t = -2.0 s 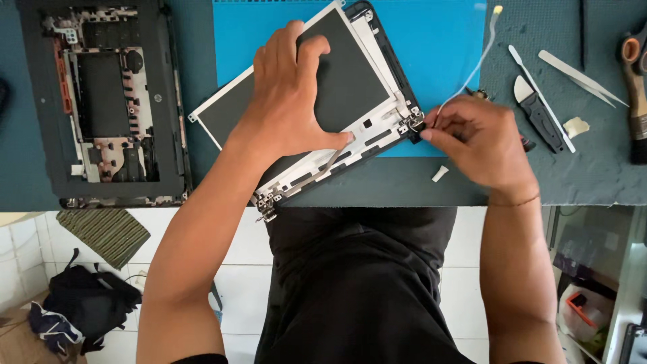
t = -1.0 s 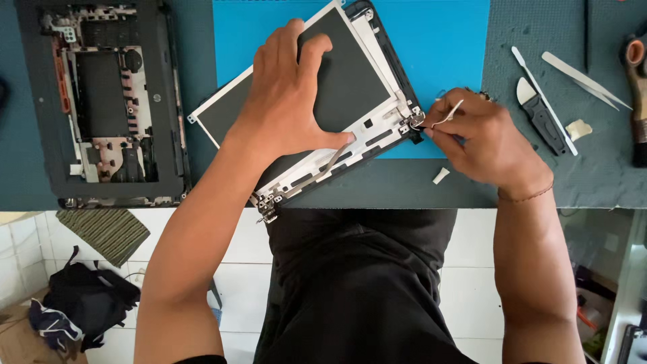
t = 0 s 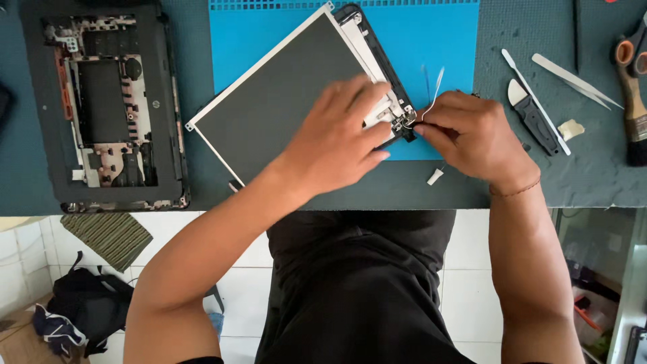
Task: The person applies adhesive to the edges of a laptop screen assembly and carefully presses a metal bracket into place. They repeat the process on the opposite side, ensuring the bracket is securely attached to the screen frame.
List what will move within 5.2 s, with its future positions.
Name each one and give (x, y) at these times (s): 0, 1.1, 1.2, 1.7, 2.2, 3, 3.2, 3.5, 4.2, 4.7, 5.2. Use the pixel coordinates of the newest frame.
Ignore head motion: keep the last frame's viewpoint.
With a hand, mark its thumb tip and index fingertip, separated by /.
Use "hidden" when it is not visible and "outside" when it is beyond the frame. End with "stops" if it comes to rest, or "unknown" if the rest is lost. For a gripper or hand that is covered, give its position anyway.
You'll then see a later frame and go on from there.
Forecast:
white and black antenna wires: (436, 95) (444, 82) (442, 77) (443, 90) (439, 91) (444, 96) (444, 98) (439, 92) (405, 115) (430, 72) (437, 96)
left hand: (387, 151)/(373, 134) (405, 177)/(385, 137) (410, 162)/(388, 126) (400, 136)/(395, 130) (400, 124)/(394, 133) (397, 130)/(398, 126) (394, 131)/(398, 130) (402, 139)/(401, 125) (405, 139)/(404, 122) (398, 138)/(402, 121) (395, 141)/(402, 122)

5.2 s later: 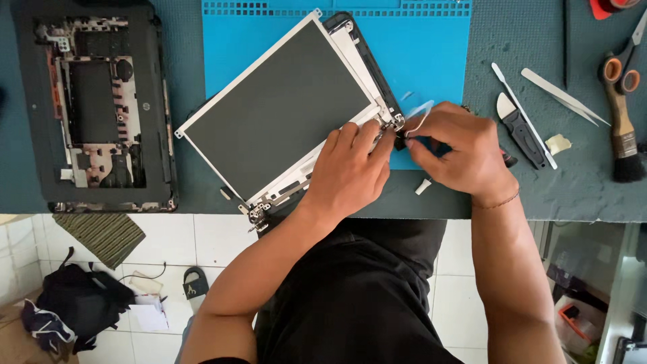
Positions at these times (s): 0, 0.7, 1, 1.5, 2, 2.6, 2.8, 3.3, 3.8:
white and black antenna wires: (425, 109) (354, 90) (359, 90) (426, 70) (446, 81) (377, 80) stops
left hand: (382, 152)/(390, 133) (380, 153)/(388, 138) (379, 149)/(388, 135) (384, 151)/(389, 135) (398, 151)/(385, 137) (396, 148)/(385, 139) (393, 149)/(386, 138) (382, 157)/(384, 138) (337, 166)/(307, 107)
right hand: (408, 132)/(401, 133) (416, 139)/(399, 131) (406, 134)/(402, 131) (403, 134)/(408, 144) (399, 138)/(406, 149) (413, 147)/(412, 137) (404, 149)/(408, 144) (407, 153)/(410, 139) (412, 148)/(409, 128)

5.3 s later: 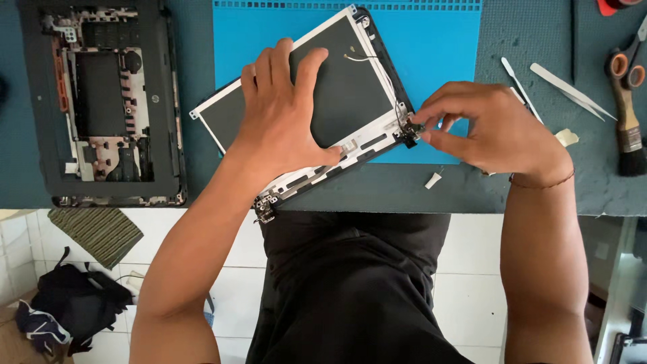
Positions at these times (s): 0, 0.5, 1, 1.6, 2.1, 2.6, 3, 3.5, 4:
white and black antenna wires: (385, 75) (385, 75) (391, 77) (446, 113) (443, 119) (446, 100) (434, 96) (404, 102) (453, 63)
left hand: (338, 154)/(319, 55) (339, 153)/(322, 56) (339, 154)/(323, 66) (347, 152)/(329, 64) (344, 150)/(324, 69) (344, 151)/(321, 73) (343, 152)/(318, 76) (343, 149)/(317, 80) (346, 149)/(318, 81)
right hand: (425, 135)/(415, 123) (429, 131)/(427, 127) (419, 105)/(415, 99) (423, 110)/(415, 105) (417, 131)/(421, 131) (406, 127)/(412, 128) (395, 123)/(404, 131) (384, 127)/(388, 131) (422, 104)/(430, 106)

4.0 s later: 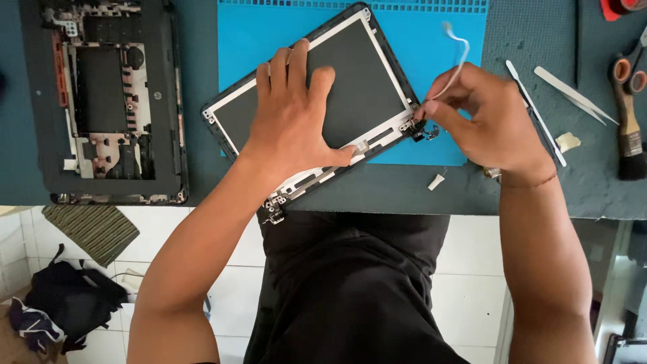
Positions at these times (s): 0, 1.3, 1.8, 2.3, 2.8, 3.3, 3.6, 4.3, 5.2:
laptop screen assembly: (309, 108) (307, 113) (319, 118) (327, 110) (330, 108) (332, 106) (330, 109) stops
white and black antenna wires: (461, 65) (386, 76) (408, 107) (408, 107) (418, 113) (355, 163) (364, 143) (394, 118) (397, 107)
left hand: (349, 149)/(323, 80) (249, 175)/(217, 151) (237, 149)/(228, 143) (283, 143)/(259, 124) (415, 168)/(406, 128) (384, 165)/(387, 164) (391, 181)/(392, 156) (395, 173)/(394, 179) (406, 164)/(392, 169)
right hand: (428, 105)/(436, 107) (408, 105)/(410, 112) (418, 146)/(421, 142) (429, 162)/(423, 153) (438, 171)/(434, 166) (431, 178)/(428, 162) (428, 174)/(424, 155) (422, 176)/(422, 157) (424, 166)/(425, 150)

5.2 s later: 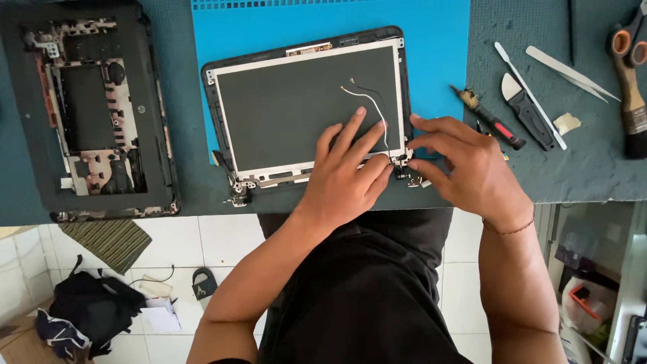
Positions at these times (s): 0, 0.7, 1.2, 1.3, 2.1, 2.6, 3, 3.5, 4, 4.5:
left hand: (392, 161)/(379, 167) (382, 166)/(374, 125) (216, 107)/(207, 61) (216, 104)/(212, 61) (220, 88)/(210, 68) (240, 87)/(210, 72) (238, 82)/(207, 60) (239, 89)/(215, 70) (242, 103)/(215, 71) (270, 127)/(233, 88)
right hand: (411, 161)/(411, 145) (422, 83)/(413, 60) (408, 59)/(404, 41) (407, 57)/(404, 39) (404, 50)/(401, 37) (406, 50)/(401, 36) (408, 51)/(405, 34) (409, 52)/(406, 37) (394, 52)/(403, 42) (410, 40)/(410, 33)

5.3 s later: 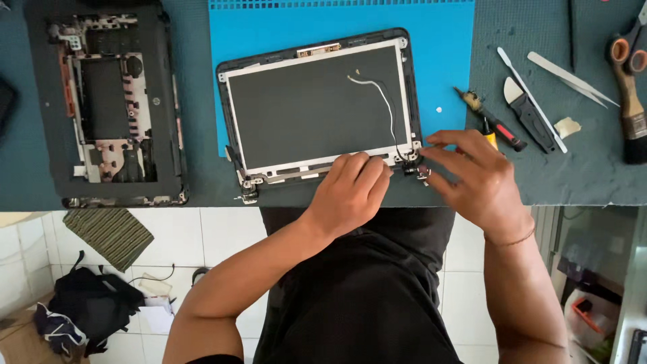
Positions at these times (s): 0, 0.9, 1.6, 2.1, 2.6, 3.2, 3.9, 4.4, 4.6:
laptop screen assembly: (318, 109) (286, 105) (281, 101) (282, 99) (285, 101) (289, 107) (301, 117) stops
left hand: (384, 170)/(381, 171) (391, 154)/(399, 153) (372, 146)/(412, 144) (381, 152)/(414, 147) (383, 148)/(411, 151) (394, 163)/(402, 162) (379, 192)/(402, 198) (378, 180)/(397, 185) (382, 180)/(398, 183)
right hand: (421, 161)/(424, 153) (420, 146)/(438, 148) (430, 140)/(414, 156) (418, 145)/(428, 155) (430, 143)/(419, 158) (406, 175)/(424, 167) (402, 184)/(399, 203) (492, 135)/(504, 117) (489, 143)/(505, 134)

